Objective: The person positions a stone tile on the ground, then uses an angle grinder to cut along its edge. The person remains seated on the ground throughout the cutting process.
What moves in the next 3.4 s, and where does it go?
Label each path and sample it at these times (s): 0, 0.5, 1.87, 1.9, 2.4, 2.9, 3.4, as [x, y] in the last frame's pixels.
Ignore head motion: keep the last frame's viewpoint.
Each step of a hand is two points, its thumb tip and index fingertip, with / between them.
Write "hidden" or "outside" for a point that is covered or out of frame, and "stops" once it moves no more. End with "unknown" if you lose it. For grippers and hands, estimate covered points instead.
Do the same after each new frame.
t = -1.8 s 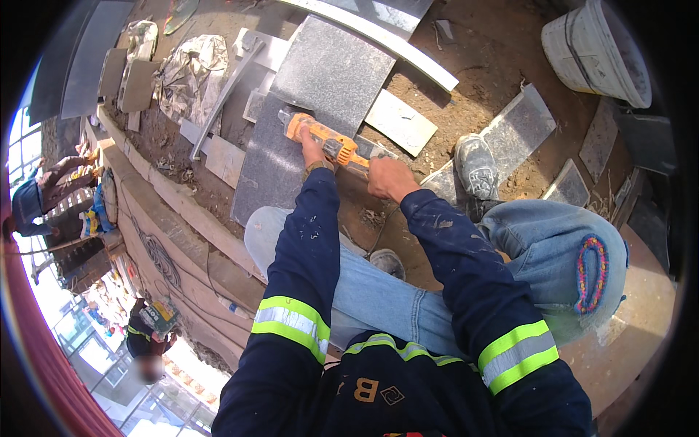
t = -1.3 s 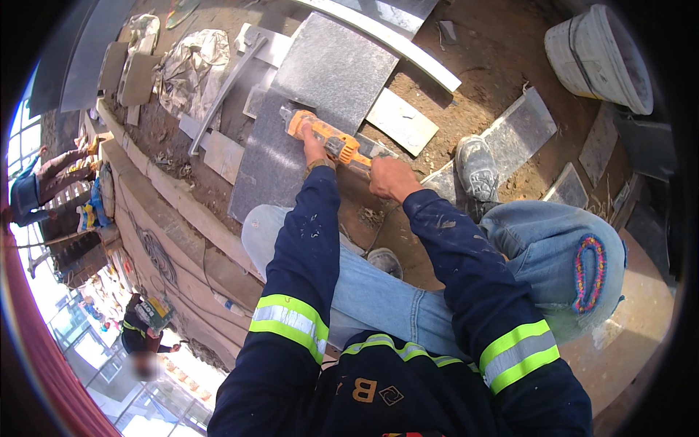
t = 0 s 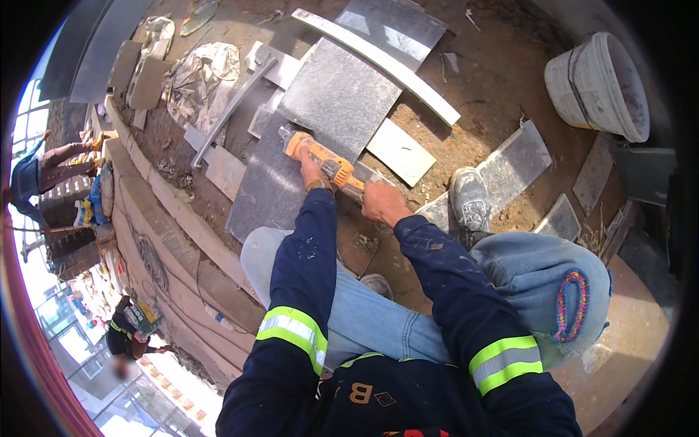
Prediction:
orange angle grinder: [324, 160] [310, 146] [260, 141] [267, 136] [354, 100] [352, 92] [354, 89]
left hand: [302, 145]/[317, 145] [283, 127]/[297, 129] [236, 131]/[260, 124] [232, 133]/[250, 130] [194, 158]/[194, 156] [215, 137]/[214, 135] [234, 121]/[231, 119]
right hand: [373, 204]/[375, 195] [361, 195]/[362, 185] [304, 217]/[319, 213] [314, 209]/[326, 206] [384, 160]/[391, 154] [382, 149]/[390, 141] [386, 146]/[395, 140]

